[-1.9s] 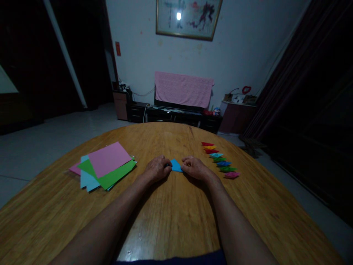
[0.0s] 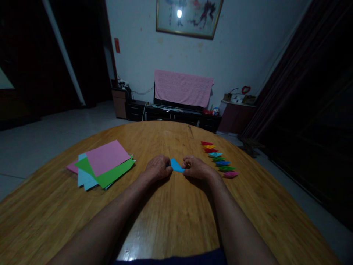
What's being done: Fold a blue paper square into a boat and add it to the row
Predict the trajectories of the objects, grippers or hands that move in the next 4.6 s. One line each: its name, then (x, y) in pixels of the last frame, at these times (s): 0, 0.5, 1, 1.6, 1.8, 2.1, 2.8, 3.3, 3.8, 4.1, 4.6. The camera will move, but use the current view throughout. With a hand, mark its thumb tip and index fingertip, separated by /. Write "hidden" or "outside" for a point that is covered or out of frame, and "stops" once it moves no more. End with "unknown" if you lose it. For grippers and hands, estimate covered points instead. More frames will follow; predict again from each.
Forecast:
right hand: (187, 173)/(184, 172) (185, 170)/(182, 167) (185, 169)/(183, 169) (184, 170)/(181, 170) (184, 170)/(180, 169) (180, 168)/(179, 169) (181, 167)/(180, 170) stops

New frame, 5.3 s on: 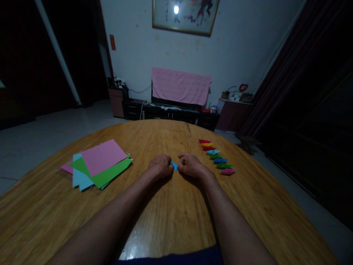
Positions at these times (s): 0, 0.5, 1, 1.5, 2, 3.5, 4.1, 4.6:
blue folded paper: (175, 166) (175, 167) (171, 165) (169, 163) (170, 164) (169, 149) stops
left hand: (171, 166)/(171, 168) (171, 167)/(171, 167) (162, 167)/(165, 167) (163, 166)/(165, 167) (162, 168)/(165, 167) (166, 149)/(162, 151) (168, 153)/(165, 154) (168, 153)/(166, 151)
right hand: (180, 165)/(179, 167) (182, 169)/(178, 163) (182, 168)/(179, 164) (173, 167)/(176, 161) unknown

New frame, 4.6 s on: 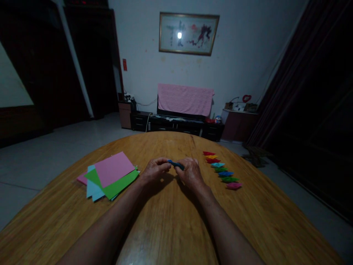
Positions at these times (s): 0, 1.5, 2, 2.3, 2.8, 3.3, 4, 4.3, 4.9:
blue folded paper: (175, 164) (174, 165) (173, 170) (173, 174) (175, 174) (174, 174) (176, 178) stops
left hand: (173, 166)/(172, 164) (171, 166)/(170, 165) (168, 168)/(167, 160) (167, 170)/(170, 158) (174, 166)/(173, 163) (173, 167)/(171, 166) (175, 168)/(173, 167) (173, 167)/(172, 169) (173, 164)/(170, 170)
right hand: (177, 166)/(175, 167) (179, 168)/(177, 169) (173, 174)/(173, 161) (177, 167)/(174, 172) (177, 166)/(173, 169) stops

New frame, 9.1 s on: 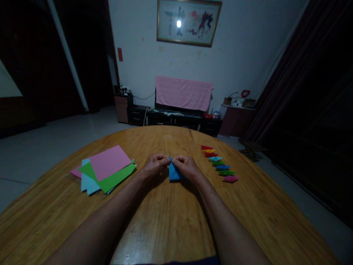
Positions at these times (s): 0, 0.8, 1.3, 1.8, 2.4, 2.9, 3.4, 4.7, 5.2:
blue folded paper: (174, 172) (174, 175) (171, 155) (178, 158) (173, 169) (175, 168) (175, 172) (175, 169) (170, 161)
left hand: (171, 161)/(166, 164) (170, 161)/(166, 165) (161, 149)/(160, 153) (164, 150)/(165, 158) (171, 164)/(166, 169) (175, 164)/(171, 168) (173, 160)/(170, 165) (169, 157)/(168, 158) (164, 155)/(161, 154)
right hand: (173, 160)/(175, 166) (172, 164)/(175, 170) (179, 151)/(178, 157) (184, 151)/(187, 157) (174, 160)/(178, 164) (176, 158)/(175, 160) (174, 160)/(175, 165) (174, 158)/(175, 164) (172, 157)/(167, 162)

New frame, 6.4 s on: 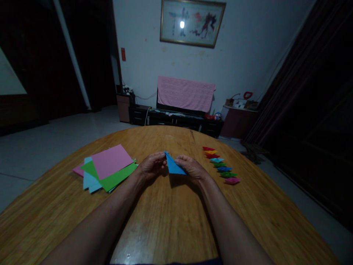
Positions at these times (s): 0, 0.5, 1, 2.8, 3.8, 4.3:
blue folded paper: (173, 166) (173, 166) (171, 169) (170, 171) (173, 174) (174, 174)
right hand: (175, 161)/(177, 162) (174, 162)/(176, 163) (173, 164)/(173, 166) (172, 165)/(174, 168) unknown

